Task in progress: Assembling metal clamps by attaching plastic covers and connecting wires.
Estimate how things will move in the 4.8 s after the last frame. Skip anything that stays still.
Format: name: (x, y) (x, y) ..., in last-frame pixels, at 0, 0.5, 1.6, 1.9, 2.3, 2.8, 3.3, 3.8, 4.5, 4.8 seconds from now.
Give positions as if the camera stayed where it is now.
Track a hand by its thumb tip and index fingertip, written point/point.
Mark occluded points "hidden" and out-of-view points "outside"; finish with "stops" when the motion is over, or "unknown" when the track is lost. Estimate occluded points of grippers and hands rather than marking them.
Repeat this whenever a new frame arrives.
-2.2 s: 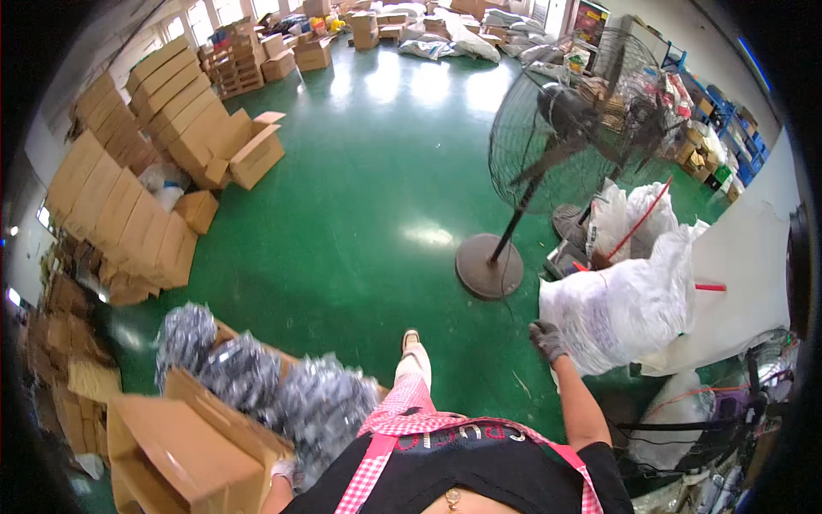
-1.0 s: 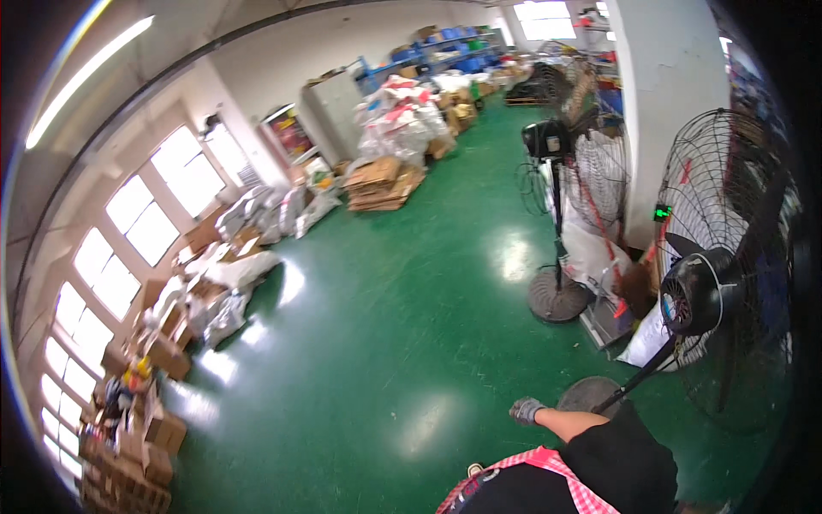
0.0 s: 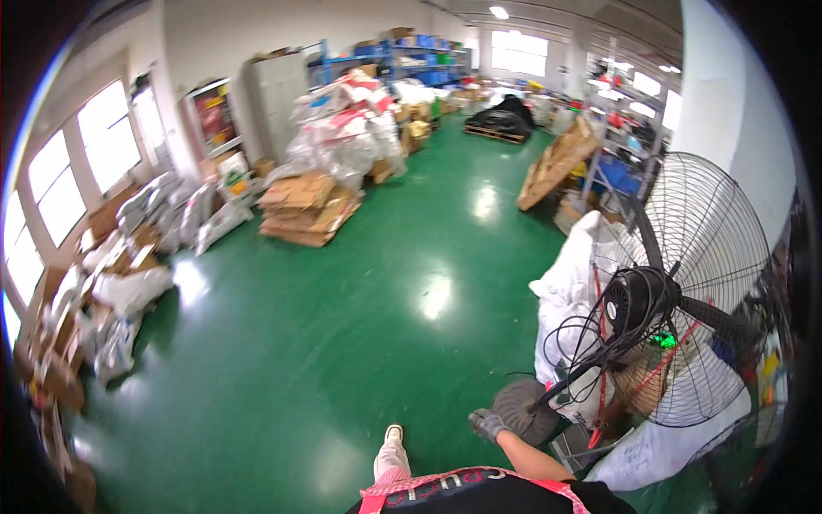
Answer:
left hand: (362, 511)/(361, 511) (360, 280)/(361, 286) (515, 164)/(515, 168) (532, 190)/(528, 194) (545, 200)/(540, 201) (624, 188)/(622, 191) (623, 212)/(620, 213) (674, 220)/(673, 221) (677, 226)/(675, 226) (698, 225)/(698, 228)
right hand: (473, 420)/(472, 425) (499, 417)/(500, 421) (542, 289)/(540, 293) (553, 253)/(552, 257) (599, 205)/(600, 212) (607, 260)/(602, 260) (677, 247)/(675, 247) (709, 237)/(708, 241) (742, 244)/(741, 251) (744, 251)/(745, 254)

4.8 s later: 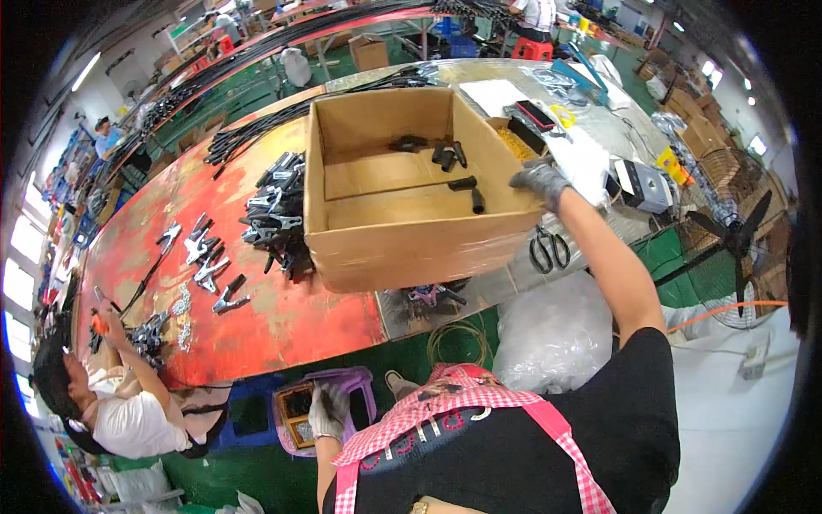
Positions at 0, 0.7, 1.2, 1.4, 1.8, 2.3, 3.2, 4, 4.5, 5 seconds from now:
open cardboard box with black plastic covers: (414, 186) (561, 257) (544, 264) (540, 256) (529, 229) stops
white clip holder with black flexible arm: hidden (468, 157) (468, 157) (468, 157) (468, 157) (467, 164) hidden (498, 112) (514, 219) (470, 265)
left hand: (315, 388)/(327, 387) (343, 369)/(344, 378) (363, 350)/(353, 341) (402, 295)/(390, 271) (392, 324)/(372, 291) (382, 338)/(383, 343) (381, 336)/(382, 346) (378, 324)/(377, 338) (396, 332)/(388, 331) (360, 350)/(364, 350)
right hand: (508, 181)/(507, 176) (645, 284)/(647, 262) (623, 266)/(626, 249) (616, 260)/(619, 247) (554, 186)/(555, 174) (460, 156)/(459, 148) (475, 172)/(476, 171) (506, 118)/(510, 112) (526, 226)/(522, 224) (481, 273)/(478, 265)

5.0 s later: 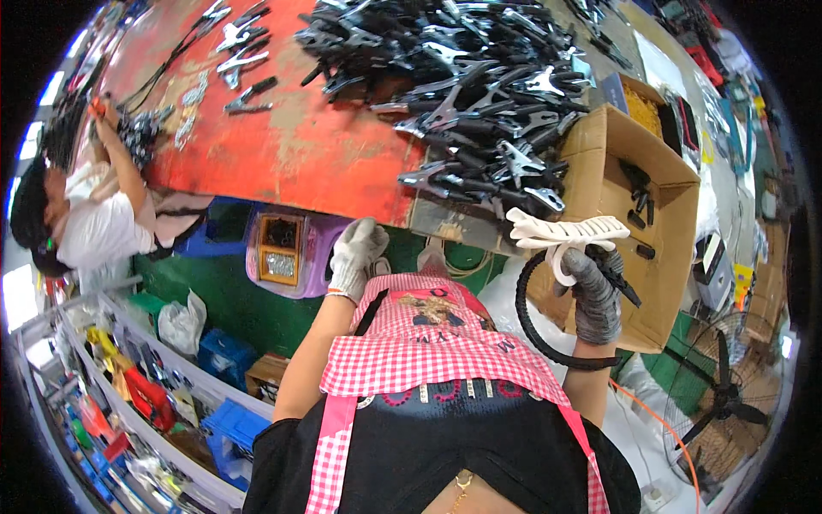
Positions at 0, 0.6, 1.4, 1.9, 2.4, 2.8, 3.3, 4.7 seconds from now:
white clip holder with black flexible arm: (565, 238) (302, 378) (308, 392) (239, 398) (166, 367) (117, 327) (99, 295) (99, 295)
left hand: (369, 222)/(374, 222) (312, 369)/(309, 338) (348, 385)/(354, 352) (253, 393)/(274, 392) (176, 381)/(176, 378) (142, 357)/(142, 355) (137, 367)/(137, 363) (128, 339)/(134, 335)
right hand: (571, 257)/(568, 235) (335, 379)/(322, 356) (355, 376)/(341, 343) (272, 380)/(267, 366) (176, 359)/(174, 348) (122, 318)/(126, 318) (99, 287)/(105, 289) (105, 286)/(109, 287)

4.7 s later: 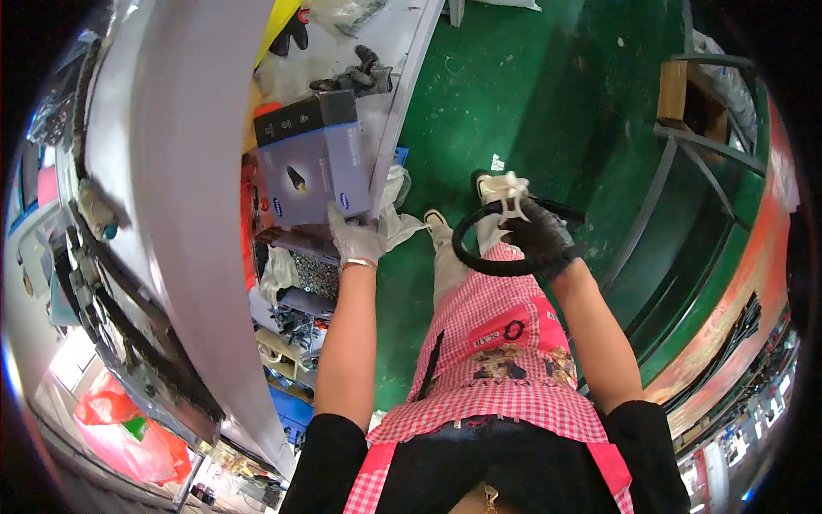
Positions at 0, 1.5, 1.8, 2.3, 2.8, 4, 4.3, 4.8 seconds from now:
purple and black lidded product box: (312, 161) (295, 168) (308, 166) (328, 177) hidden hidden hidden hidden
left hand: (335, 202)/(351, 199) (308, 224)/(324, 221) (337, 215)/(347, 218) (389, 333)/(388, 329) (454, 377)/(464, 369) (407, 457)/(409, 456) (439, 460)/(436, 458) (440, 495)/(436, 494)
right hand: (521, 195)/(509, 198) (369, 178)/(375, 163) (504, 262)/(509, 252) (481, 220)/(483, 207) (394, 276)/(388, 268) (348, 424)/(348, 418) (369, 463)/(369, 458) (395, 465)/(395, 460)

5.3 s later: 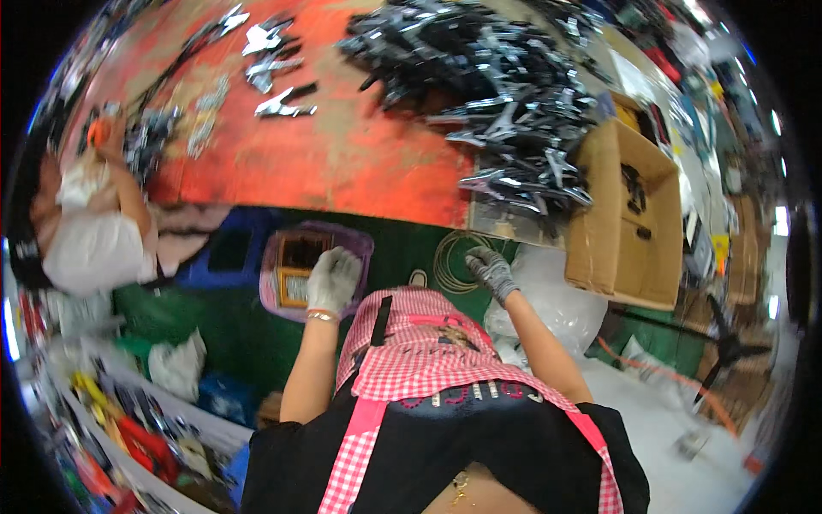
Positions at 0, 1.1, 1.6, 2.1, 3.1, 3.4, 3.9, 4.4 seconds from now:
metal spring clamp with black handles: hidden (428, 196) (428, 196) (440, 197) (402, 324) (441, 256) (284, 141) (271, 129)
left hand: (332, 251)/(338, 251) (414, 368)/(400, 366) (391, 352)/(386, 345) (407, 355)/(400, 348) (399, 330)/(390, 337) (442, 266)/(424, 273) (273, 144)/(265, 149) (346, 87)/(340, 83)
right hand: (466, 262)/(466, 258) (447, 230)/(449, 222) (445, 211)/(445, 201) (447, 197)/(449, 196) (397, 354)/(397, 339) (452, 289)/(444, 273) (503, 102)/(503, 93) (488, 42)/(490, 42)

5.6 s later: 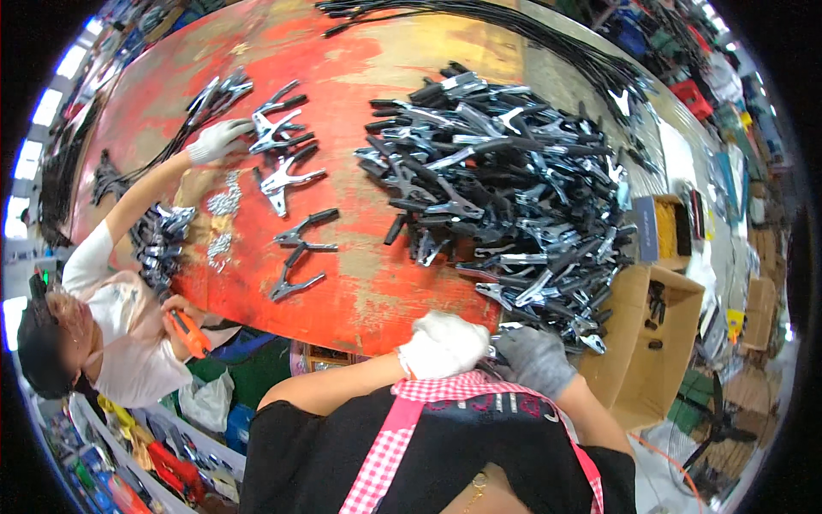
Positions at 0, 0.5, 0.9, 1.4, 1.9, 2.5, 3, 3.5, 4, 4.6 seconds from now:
metal spring clamp with black handles: (495, 347) (310, 220) stops
metal spring clamp with black handles: hidden hidden hidden (446, 331) (300, 277) (296, 286) stops
metal spring clamp with black handles: hidden hidden hidden hidden hidden (455, 241) (450, 344) (291, 309) (302, 292) (293, 302)
left hand: (467, 345)/(458, 340) (318, 231)/(302, 226) (399, 253)/(388, 237) (450, 302)/(444, 288) (279, 249)/(282, 243) (369, 269)/(362, 242) (457, 317)/(456, 321) (240, 265)/(270, 266) (318, 288)/(309, 284) (413, 295)/(404, 277)
right hand: (496, 366)/(501, 348) (638, 308)/(648, 299) (495, 229)/(485, 241) (449, 332)/(457, 319) (472, 284)/(474, 292) (448, 270)/(444, 274) (442, 348)/(448, 331) (605, 372)/(611, 358) (504, 272)/(512, 246) (423, 239)/(436, 201)

